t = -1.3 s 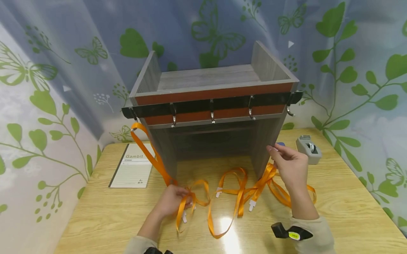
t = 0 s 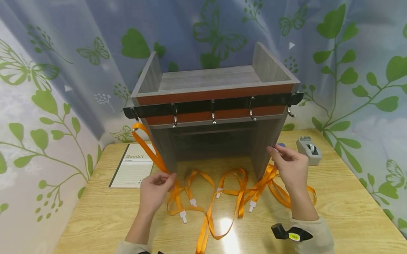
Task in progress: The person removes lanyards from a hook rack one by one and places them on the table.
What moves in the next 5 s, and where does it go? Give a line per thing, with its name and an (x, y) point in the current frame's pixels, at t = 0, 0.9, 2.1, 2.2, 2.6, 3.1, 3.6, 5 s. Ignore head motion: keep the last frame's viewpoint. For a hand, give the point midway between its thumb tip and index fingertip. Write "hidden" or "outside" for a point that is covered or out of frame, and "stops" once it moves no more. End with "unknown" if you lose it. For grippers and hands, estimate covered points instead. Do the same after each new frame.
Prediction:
orange lanyard with white clip: (160, 164) (161, 164) (157, 160) (154, 156) (137, 142) (117, 154) (114, 171) (144, 189)
left hand: (176, 176) (166, 167) (163, 166) (162, 165) (149, 157) (121, 158) (111, 166) (147, 193)

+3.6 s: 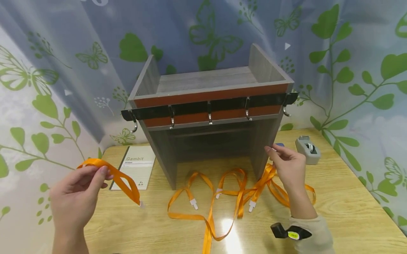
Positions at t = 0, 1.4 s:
orange lanyard with white clip: (113, 173) (144, 190)
left hand: (110, 168) (147, 194)

